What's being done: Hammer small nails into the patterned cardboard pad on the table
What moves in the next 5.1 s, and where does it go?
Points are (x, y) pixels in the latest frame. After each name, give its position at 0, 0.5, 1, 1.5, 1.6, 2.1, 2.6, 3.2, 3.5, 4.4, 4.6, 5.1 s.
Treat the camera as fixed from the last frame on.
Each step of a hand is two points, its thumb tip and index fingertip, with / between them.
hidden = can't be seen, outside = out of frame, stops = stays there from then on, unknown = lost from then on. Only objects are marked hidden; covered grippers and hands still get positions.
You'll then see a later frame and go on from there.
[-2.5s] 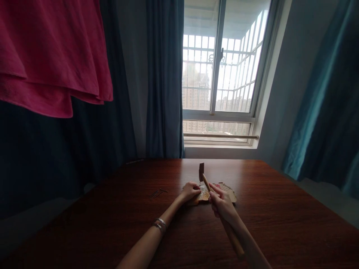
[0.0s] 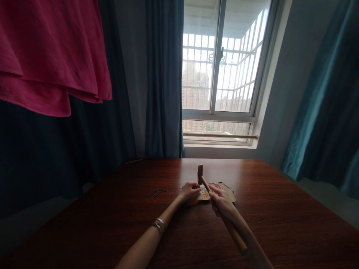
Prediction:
right hand: (208, 191)/(205, 184) (209, 191)/(206, 184) (212, 186)/(209, 178) (210, 187)/(209, 180) (210, 188)/(209, 181) (211, 188)/(209, 180) (211, 189)/(209, 182) (210, 191)/(208, 183) (210, 190)/(208, 182) (209, 193)/(208, 184) (211, 191)/(210, 183) (213, 194)/(213, 185)

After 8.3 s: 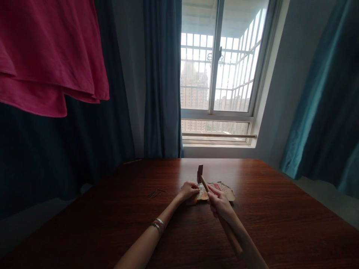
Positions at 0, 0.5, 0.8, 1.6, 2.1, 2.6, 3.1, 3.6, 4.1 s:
hammer with wooden handle: (214, 203) (215, 199) (213, 203) (214, 202) (214, 199) (216, 200) (221, 200) (224, 204) (224, 203)
left hand: (200, 189)/(198, 191) (200, 190)/(198, 191) (200, 190)/(198, 191) (200, 190)/(198, 191) (200, 190)/(198, 191) (200, 190)/(199, 191) (200, 190)/(199, 190) (197, 188)/(197, 178) (195, 200)/(194, 182)
right hand: (208, 190)/(207, 182) (208, 190)/(207, 182) (207, 192)/(207, 184) (207, 191)/(206, 183) (207, 190)/(206, 181) (211, 190)/(208, 185) (218, 190)/(216, 187) (218, 196)/(217, 190) (219, 196)/(218, 190)

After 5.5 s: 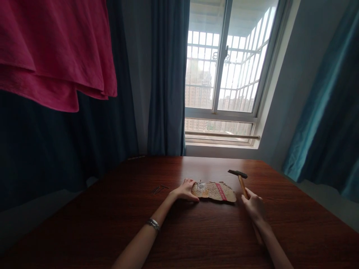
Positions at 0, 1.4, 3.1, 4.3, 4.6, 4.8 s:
small metal nail: hidden hidden (185, 179) (214, 180) (212, 179) (211, 180)
left hand: (198, 202)/(198, 183) (191, 196)/(192, 179) (186, 182)/(184, 183) (197, 202)/(194, 178) stops
right hand: (243, 194)/(244, 188) (243, 197)/(243, 193) (216, 196)/(213, 193) (215, 180)/(213, 181) (212, 180)/(211, 181) (211, 180)/(210, 182)

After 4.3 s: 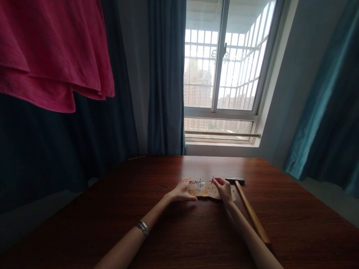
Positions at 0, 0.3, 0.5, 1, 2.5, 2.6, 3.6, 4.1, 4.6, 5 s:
small metal nail: (213, 179) (211, 178) (210, 179) (203, 181) stops
left hand: (196, 201)/(193, 177) (198, 201)/(195, 177) (197, 200)/(194, 177) (197, 201)/(195, 178) (196, 198)/(195, 178) (197, 197)/(195, 177) (200, 185)/(200, 184) stops
right hand: (214, 179)/(213, 180) (211, 179)/(210, 180) (210, 179)/(209, 181) (203, 181)/(201, 182) stops

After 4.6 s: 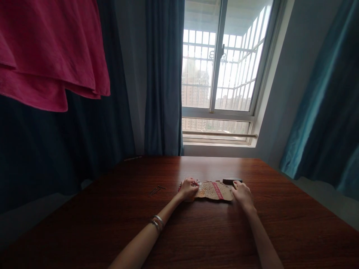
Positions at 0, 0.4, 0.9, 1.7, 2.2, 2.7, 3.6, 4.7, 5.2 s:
hammer with wooden handle: (246, 205) (245, 205) (243, 197) (218, 197) (218, 195) (217, 194) hidden (217, 196) (216, 195)

